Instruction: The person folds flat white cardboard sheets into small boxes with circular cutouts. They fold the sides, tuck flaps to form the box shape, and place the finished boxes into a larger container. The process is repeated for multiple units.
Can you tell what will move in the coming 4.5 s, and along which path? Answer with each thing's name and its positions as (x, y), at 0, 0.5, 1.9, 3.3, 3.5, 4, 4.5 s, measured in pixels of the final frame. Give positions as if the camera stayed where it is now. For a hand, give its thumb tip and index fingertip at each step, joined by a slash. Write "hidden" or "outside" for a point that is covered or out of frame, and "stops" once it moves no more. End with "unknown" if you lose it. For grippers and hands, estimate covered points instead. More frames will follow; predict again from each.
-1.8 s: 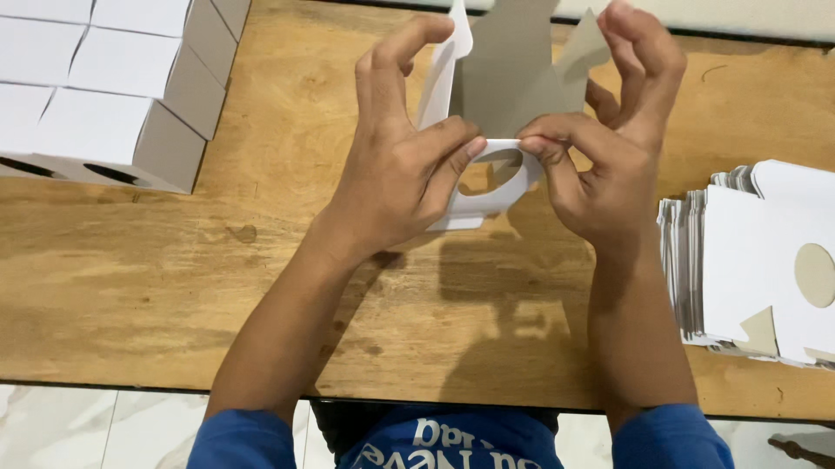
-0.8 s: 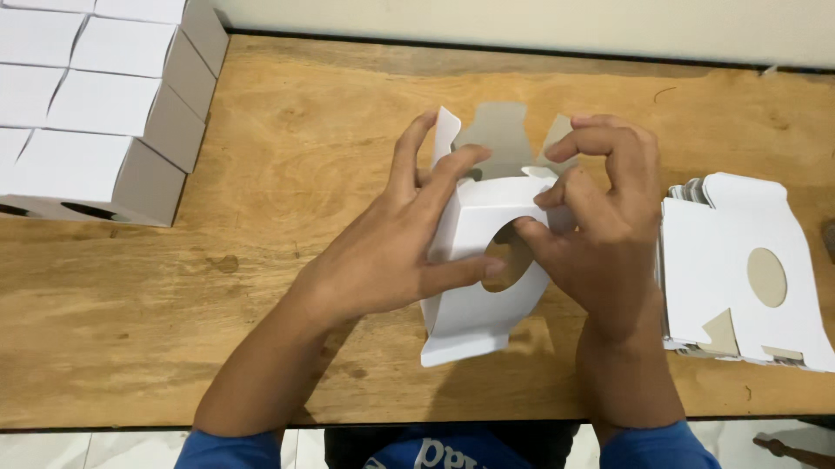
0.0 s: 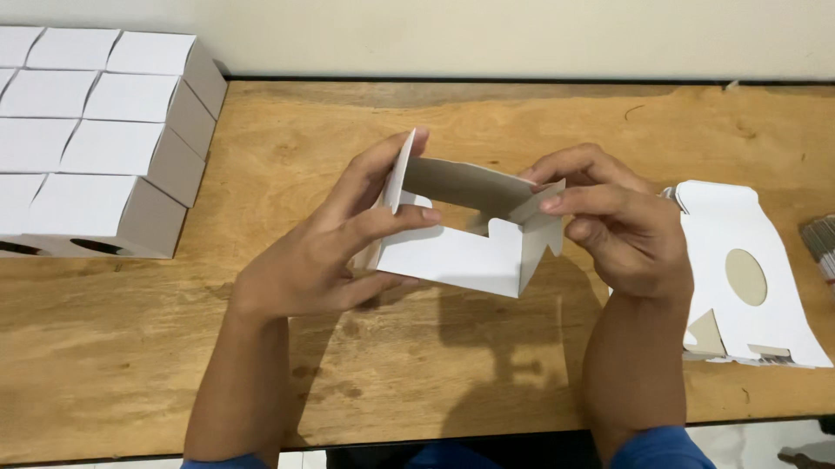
white cardboard box with circular cutout: (467, 232) (481, 206) (470, 156) (495, 129) (478, 128) (463, 132) (456, 132)
left hand: (417, 270)/(439, 220) (405, 205)/(391, 189) (466, 206)/(448, 170) (482, 221)/(422, 163) (481, 220)/(460, 191) (473, 211)/(454, 209) (433, 185)/(431, 183)
right hand: (578, 225)/(547, 207) (557, 245)/(549, 95) (499, 203)/(588, 122) (530, 171)/(663, 148) (511, 167)/(643, 137) (497, 161)/(656, 116) (508, 156)/(506, 170)

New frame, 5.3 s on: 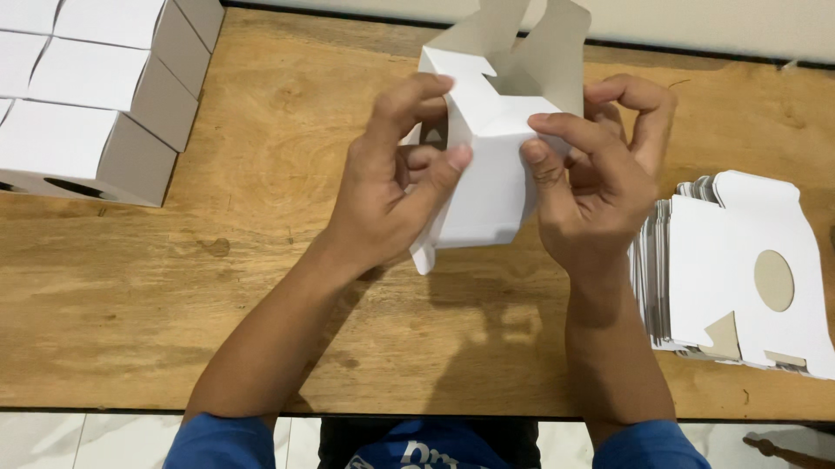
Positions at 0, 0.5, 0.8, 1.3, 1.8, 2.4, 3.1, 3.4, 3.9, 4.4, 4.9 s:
white cardboard box with circular cutout: (493, 137) (489, 120) (495, 123) (490, 160) (489, 195) (471, 127) (503, 98) (513, 108) (493, 123) (510, 96) (488, 93)
left hand: (465, 153)/(447, 89) (475, 167)/(494, 149) (466, 166)/(483, 155) (417, 149)/(448, 143) (412, 161)/(452, 153) (461, 206)/(418, 36) (508, 259)/(474, 82) (496, 245)/(414, 41) (454, 173)/(455, 178) (450, 135)/(465, 131) (480, 162)/(446, 121)
right hand: (535, 137)/(536, 125) (521, 140)/(519, 147) (504, 178)/(541, 161) (710, 145)/(665, 106) (595, 175)/(546, 137) (527, 178)/(525, 141) (536, 135)/(634, 65) (552, 160)/(673, 67) (505, 187)/(518, 137) (566, 180)/(560, 106) (521, 137)/(530, 123)

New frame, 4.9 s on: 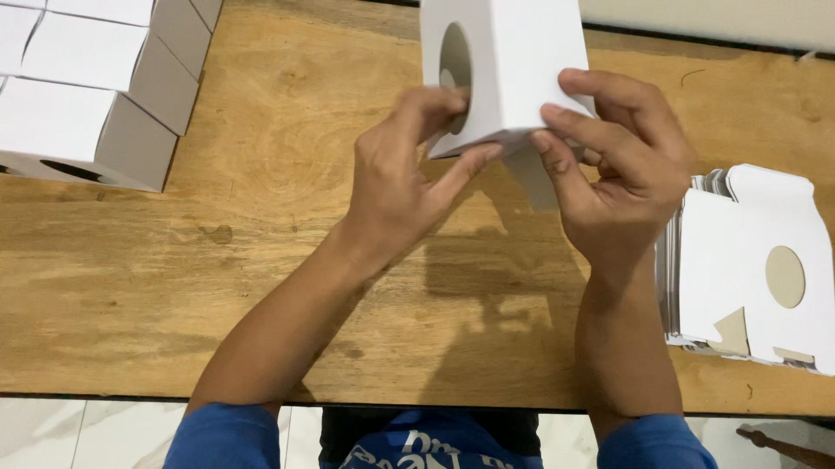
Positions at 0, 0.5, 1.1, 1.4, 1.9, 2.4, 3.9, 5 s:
white cardboard box with circular cutout: (506, 76) (501, 83) (509, 89) (523, 131) (522, 96) (525, 74) (513, 39) (522, 70)
left hand: (495, 149)/(461, 105) (498, 145)/(508, 101) (497, 145)/(502, 95) (496, 151)/(465, 39) (502, 157)/(446, 40) (508, 171)/(462, 59) (488, 156)/(422, 78) (505, 171)/(518, 149)
right hand: (540, 124)/(550, 109) (516, 130)/(527, 127) (545, 135)/(555, 118) (626, 132)/(605, 122) (554, 222)/(620, 78) (553, 166)/(665, 53) (603, 138)/(602, 47) (541, 170)/(552, 129)

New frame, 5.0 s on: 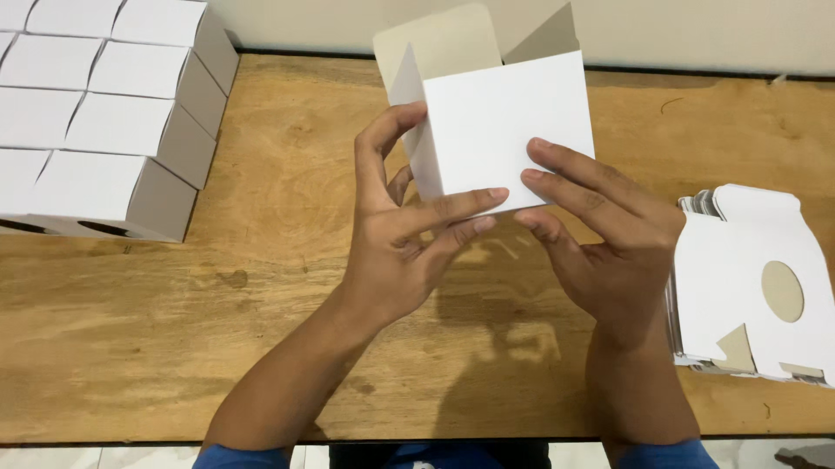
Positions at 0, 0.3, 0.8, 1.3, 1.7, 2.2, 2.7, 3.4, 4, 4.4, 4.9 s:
white cardboard box with circular cutout: (496, 130) (490, 139) (498, 133) (498, 136) (524, 138) (506, 135) (508, 129) (477, 197) (466, 246) stops
left hand: (489, 215)/(496, 197) (485, 217)/(493, 204) (468, 219)/(475, 198) (491, 224)/(496, 221) (507, 240)/(506, 222) (483, 229)/(502, 222) (458, 232)/(483, 211) (441, 243)/(445, 146) (480, 320)/(483, 287) (470, 301)/(455, 295) (472, 301)/(457, 313)
right hand: (521, 212)/(528, 176) (519, 206)/(518, 182) (554, 221)/(573, 135) (575, 209)/(555, 161) (532, 242)/(603, 172) (545, 232)/(588, 160) (648, 224)/(618, 144) (515, 277)/(541, 153) (464, 318)/(496, 278) (497, 303)/(483, 289) (497, 287)/(495, 285)

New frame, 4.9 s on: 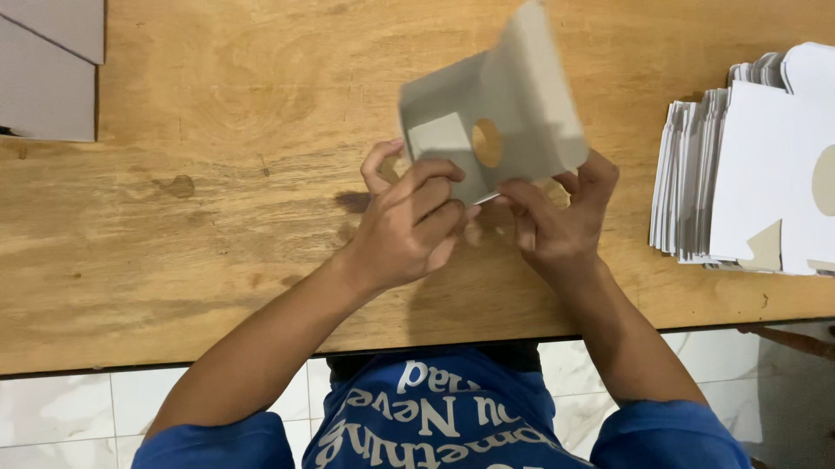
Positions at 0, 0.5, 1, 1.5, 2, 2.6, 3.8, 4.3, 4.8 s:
white cardboard box with circular cutout: (465, 137) (467, 146) (491, 184) (506, 188) (503, 152) (499, 148) (507, 147) (500, 154) (509, 179)
left hand: (475, 206)/(456, 220) (486, 215)/(474, 215) (432, 235)/(440, 195) (464, 228)/(480, 211) (479, 232)/(493, 209) (471, 176)/(463, 200) (491, 212)/(483, 168) (493, 220)/(488, 150) (473, 250)/(481, 171)
right hand: (505, 185)/(503, 183) (517, 187)/(512, 185) (558, 172)/(549, 149) (550, 187)/(565, 131) (478, 209)/(492, 200) (515, 193)/(504, 205) (499, 193)/(491, 176) (479, 232)/(489, 178) (531, 169)/(552, 125)

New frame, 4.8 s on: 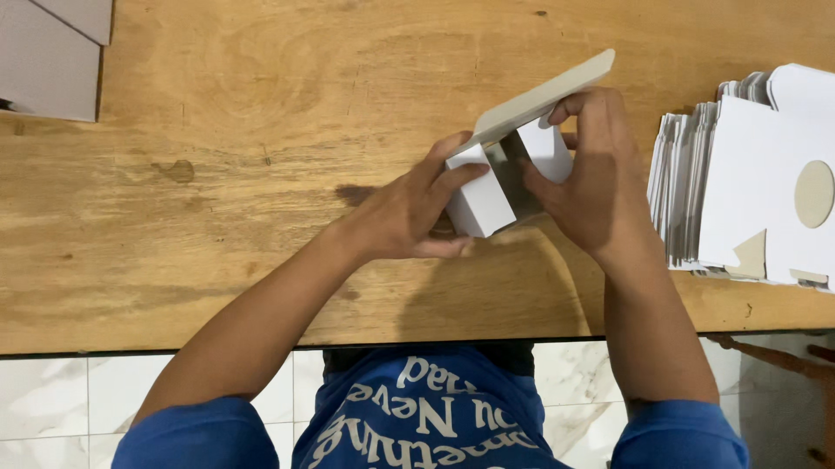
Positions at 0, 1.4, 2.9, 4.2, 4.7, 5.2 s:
white cardboard box with circular cutout: (509, 176) (482, 166) (484, 149) (486, 162) (488, 164) (492, 166)
left hand: (470, 245)/(482, 168) (449, 206)/(454, 148) (467, 207)/(475, 192) (459, 215)/(449, 115) (455, 215)/(450, 121) (458, 215)/(451, 122)
right hand: (530, 167)/(553, 124) (546, 204)/(527, 175) (478, 193)/(487, 192) (492, 208)/(502, 198) (486, 221)/(494, 210) (495, 221)/(508, 196)

